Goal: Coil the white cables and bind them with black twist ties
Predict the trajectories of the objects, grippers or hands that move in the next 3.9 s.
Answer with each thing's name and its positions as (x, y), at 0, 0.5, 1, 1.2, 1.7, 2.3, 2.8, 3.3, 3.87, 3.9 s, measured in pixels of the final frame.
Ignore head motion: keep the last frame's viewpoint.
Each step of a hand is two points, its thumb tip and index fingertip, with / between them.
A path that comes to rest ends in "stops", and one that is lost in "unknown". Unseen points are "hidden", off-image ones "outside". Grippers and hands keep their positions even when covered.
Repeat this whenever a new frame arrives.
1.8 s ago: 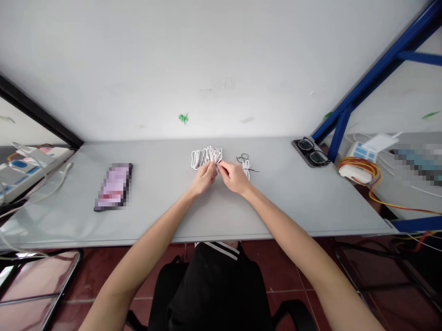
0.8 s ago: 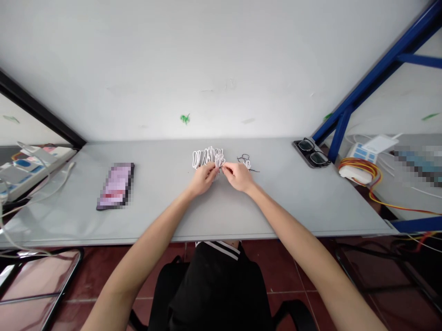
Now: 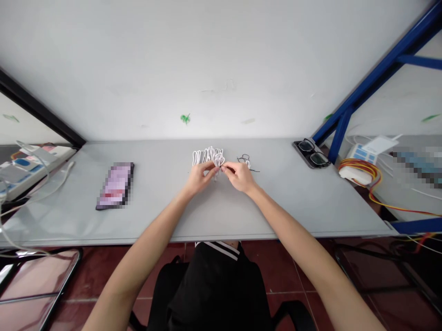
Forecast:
white cable coil with black twist tie: (218, 165) (219, 171) (232, 170) (236, 172) (237, 174) (239, 173) stops
left hand: (219, 168)/(219, 174) (221, 168)/(220, 171) (218, 172)/(221, 171) (214, 171)/(218, 171) (213, 171)/(217, 171) (213, 172)/(217, 170) (224, 178)/(224, 166) (219, 177)/(222, 170) (218, 169)/(219, 171) (218, 168)/(218, 171)
right hand: (223, 168)/(223, 176) (218, 174)/(217, 157) (230, 174)/(231, 165) (233, 174)/(235, 166) (237, 173)/(237, 165) (236, 176)/(233, 168) (254, 146)/(247, 155) (241, 153)/(239, 164) (229, 161)/(229, 171) (228, 162)/(228, 171)

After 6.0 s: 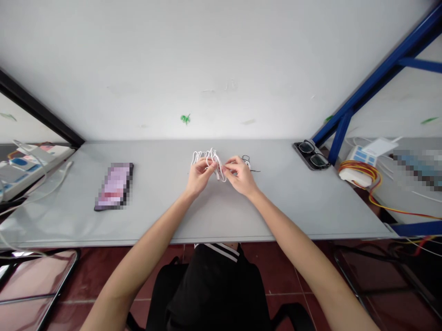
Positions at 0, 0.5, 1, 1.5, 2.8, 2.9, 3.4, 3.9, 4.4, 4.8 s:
white cable: (220, 169) (221, 171) (223, 171) (220, 173) (226, 171) (225, 170) (220, 164) (220, 160) (220, 163) (218, 163)
left hand: (218, 163)/(214, 171) (217, 162)/(219, 169) (220, 166)/(217, 171) (220, 168)/(217, 168) (214, 164)/(213, 169) (211, 159)/(211, 165) (200, 150)/(201, 157) (177, 145)/(179, 153) (178, 145)/(181, 152) (171, 142)/(176, 148)
right hand: (221, 167)/(220, 173) (223, 164)/(219, 169) (222, 169)/(223, 168) (219, 172)/(221, 173) (227, 166)/(229, 168) (230, 164)/(232, 165) (238, 156)/(242, 158) (259, 144)/(260, 149) stops

